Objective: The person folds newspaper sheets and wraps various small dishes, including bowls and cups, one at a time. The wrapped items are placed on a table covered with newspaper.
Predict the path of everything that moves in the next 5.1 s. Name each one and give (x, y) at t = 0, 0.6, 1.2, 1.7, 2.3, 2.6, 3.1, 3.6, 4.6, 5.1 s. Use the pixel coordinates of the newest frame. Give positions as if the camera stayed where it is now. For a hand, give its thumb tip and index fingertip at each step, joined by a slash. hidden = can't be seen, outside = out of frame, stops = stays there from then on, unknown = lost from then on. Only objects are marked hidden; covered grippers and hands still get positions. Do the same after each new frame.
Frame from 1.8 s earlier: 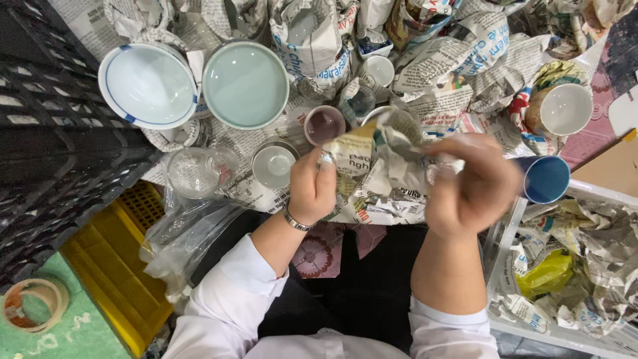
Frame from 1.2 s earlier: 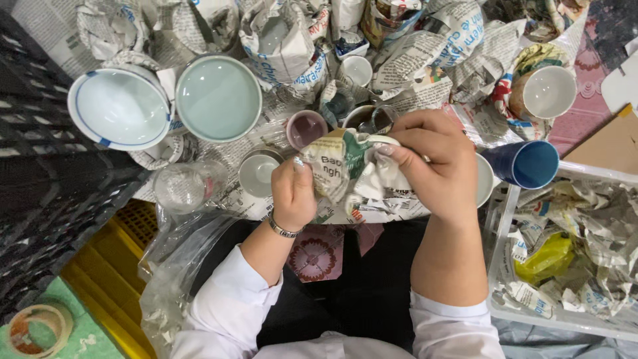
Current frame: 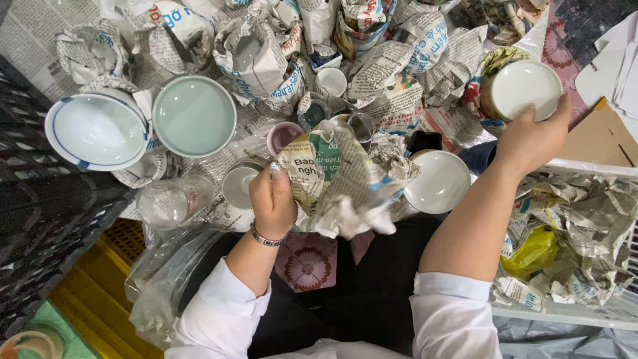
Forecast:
newspaper sheet with yellow and green print: (339, 177) (338, 172) (339, 187) (338, 168) (341, 114) (353, 120) (334, 136) (337, 116) stops
left hand: (279, 169)/(292, 170) (314, 176)/(304, 155) (301, 162)/(319, 149) (319, 167)/(298, 136) (315, 169)/(313, 134) (348, 222)/(351, 173) (306, 153)/(301, 152) (300, 147)/(306, 157) (303, 145)/(283, 127) (304, 148)/(301, 119)
right hand: (534, 105)/(573, 89) (376, 195)/(386, 143) (361, 169)/(346, 152) (368, 150)/(353, 118) (397, 118)/(401, 83) (409, 111)/(412, 83) (394, 175)/(367, 128) (382, 155)/(390, 100) (383, 120)/(392, 118) (379, 116)/(396, 120)

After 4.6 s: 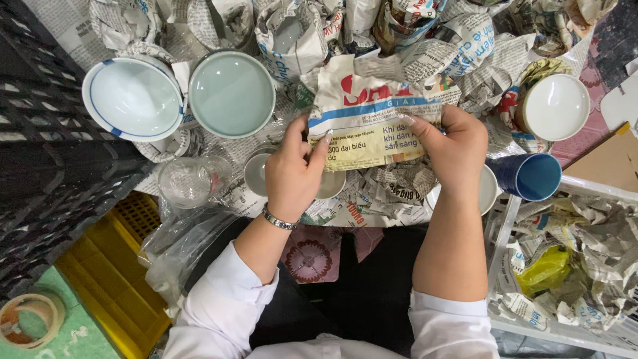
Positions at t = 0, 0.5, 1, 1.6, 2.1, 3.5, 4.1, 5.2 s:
newspaper sheet with yellow and green print: (374, 115) (370, 115) (381, 190) (385, 144) (383, 153) (378, 143) (388, 154) (367, 161)
left hand: (327, 139)/(309, 118) (328, 142)/(330, 112) (355, 192)/(341, 125) (335, 154)/(333, 153) (338, 158)/(341, 135) (345, 169)/(343, 137) (349, 170)/(347, 150) (351, 179)/(353, 146)
right hand: (411, 123)/(420, 121) (408, 118)/(423, 123) (417, 176)/(418, 164) (408, 173)/(402, 130) (421, 153)/(412, 148) (423, 132)/(433, 119) (365, 180)/(365, 142) (377, 155)/(380, 124)

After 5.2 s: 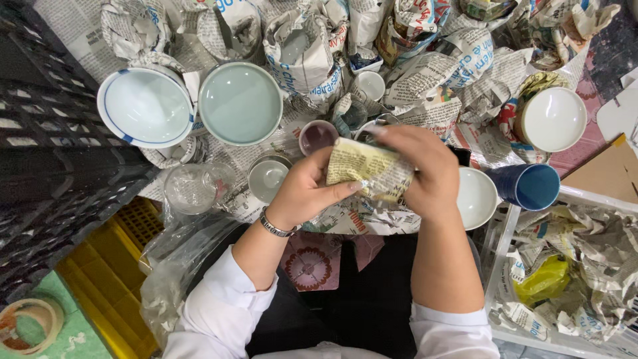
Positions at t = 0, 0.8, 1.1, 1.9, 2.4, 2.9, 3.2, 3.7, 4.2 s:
newspaper sheet with yellow and green print: (369, 170) (379, 171) (374, 169) (316, 175) (317, 171) (305, 171) (306, 184) stops
small orange cup with cream interior: hidden hidden hidden hidden (363, 191) (336, 195) (340, 192) (335, 201) (335, 201)
left hand: (353, 187)/(355, 154) (361, 189)/(361, 173) (359, 186)/(360, 174) (307, 182)/(326, 189) (309, 177)/(323, 178) (310, 180)/(320, 184) (322, 190)/(326, 221) (352, 249)/(347, 225) (351, 250)/(347, 226)
right hand: (379, 163)/(382, 133) (382, 180)/(379, 164) (393, 172)/(370, 164) (327, 190)/(327, 185) (356, 196)/(356, 184) (328, 196)/(325, 177) (329, 195)/(322, 169) (326, 206)/(317, 174) (327, 210)/(317, 177)

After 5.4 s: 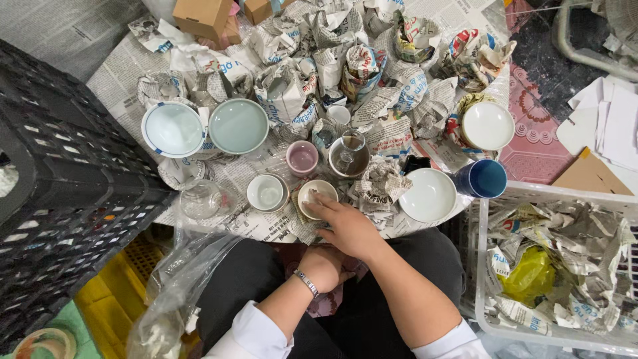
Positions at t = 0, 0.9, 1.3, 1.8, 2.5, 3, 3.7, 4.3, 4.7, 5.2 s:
newspaper sheet with blue headlines: (379, 105) (379, 105) (379, 105) (389, 103) (449, 144) (350, 180) (349, 193) (336, 187) (354, 194) (355, 204)
torn newspaper strip with blue lettering: hidden hidden hidden hidden (366, 48) (281, 166) (249, 195) (212, 181) (214, 188) (214, 188)
left hand: (351, 274)/(343, 258) (348, 274)/(341, 257) (349, 309)/(351, 300) (331, 207)/(351, 189) (324, 189)/(338, 162) (341, 212)/(342, 186) (335, 198)/(332, 178) (323, 194)/(331, 179) (336, 204)/(337, 177) (329, 201)/(338, 191)
right hand: (319, 234)/(307, 203) (319, 234)/(307, 204) (340, 245)/(324, 212) (381, 133)/(367, 104) (473, 154)/(470, 141) (395, 175)/(382, 169) (376, 171)/(376, 158) (344, 214)/(352, 154) (370, 181)/(390, 144) (381, 185)/(403, 138)

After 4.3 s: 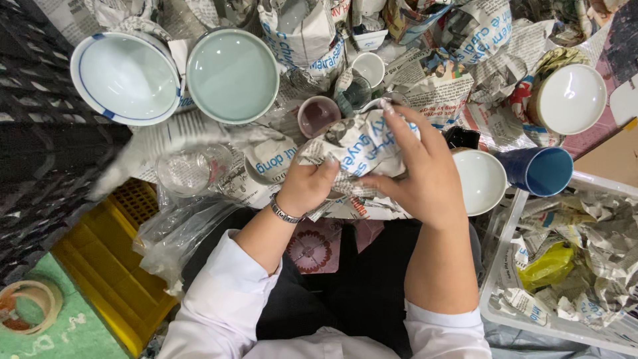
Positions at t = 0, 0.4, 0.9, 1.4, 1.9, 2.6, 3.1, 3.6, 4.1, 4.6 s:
newspaper sheet with blue headlines: (357, 150) (378, 161) (377, 172) (367, 153) (361, 148) (346, 124) (340, 122) (333, 115) (344, 111) (337, 111)
torn newspaper strip with blue lettering: (194, 145) (196, 162) stops
white saucer with red and blue painting: hidden hidden hidden hidden (379, 143) (475, 138) (606, 105) (586, 100) (573, 93) (590, 100)
left hand: (339, 155)/(349, 134) (354, 170)/(358, 134) (344, 162)/(356, 149) (314, 134)/(319, 164) (296, 130)/(316, 156) (282, 128)/(298, 153) (274, 131)/(292, 161) (276, 131)/(290, 164) (291, 133)/(299, 164) (306, 144)/(317, 141)
right hand: (362, 183)/(388, 112) (402, 147)/(439, 101) (414, 153)/(459, 96) (421, 153)/(426, 158) (410, 154)/(412, 129) (529, 131)/(525, 123) (626, 122)/outside (599, 110)/outside (560, 118)/(601, 115) (347, 244)/(355, 237)

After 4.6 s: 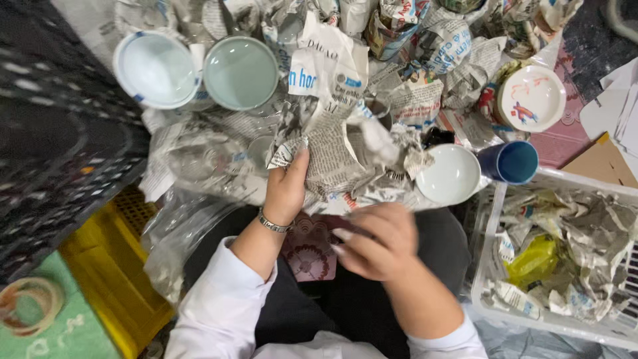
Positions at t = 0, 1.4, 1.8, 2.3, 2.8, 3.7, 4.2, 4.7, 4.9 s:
newspaper sheet with blue headlines: (329, 125) (264, 277) (265, 289) (264, 277) (269, 272) (261, 283) (266, 280) (277, 278) (275, 285)
left hand: (302, 155)/(312, 153) (251, 313)/(219, 288) (265, 325)/(238, 299) (226, 314)/(225, 302) (231, 288)/(222, 302) (230, 341)/(231, 325) (285, 315)/(261, 281) (288, 310)/(266, 275) (280, 301)/(245, 269)
right hand: (341, 240)/(347, 230) (310, 237)/(305, 237) (311, 311)/(297, 258) (314, 266)/(311, 257) (303, 254)/(299, 251) (300, 257)/(307, 263) (300, 259)/(309, 261) (308, 263)/(303, 255) (325, 262)/(311, 268)

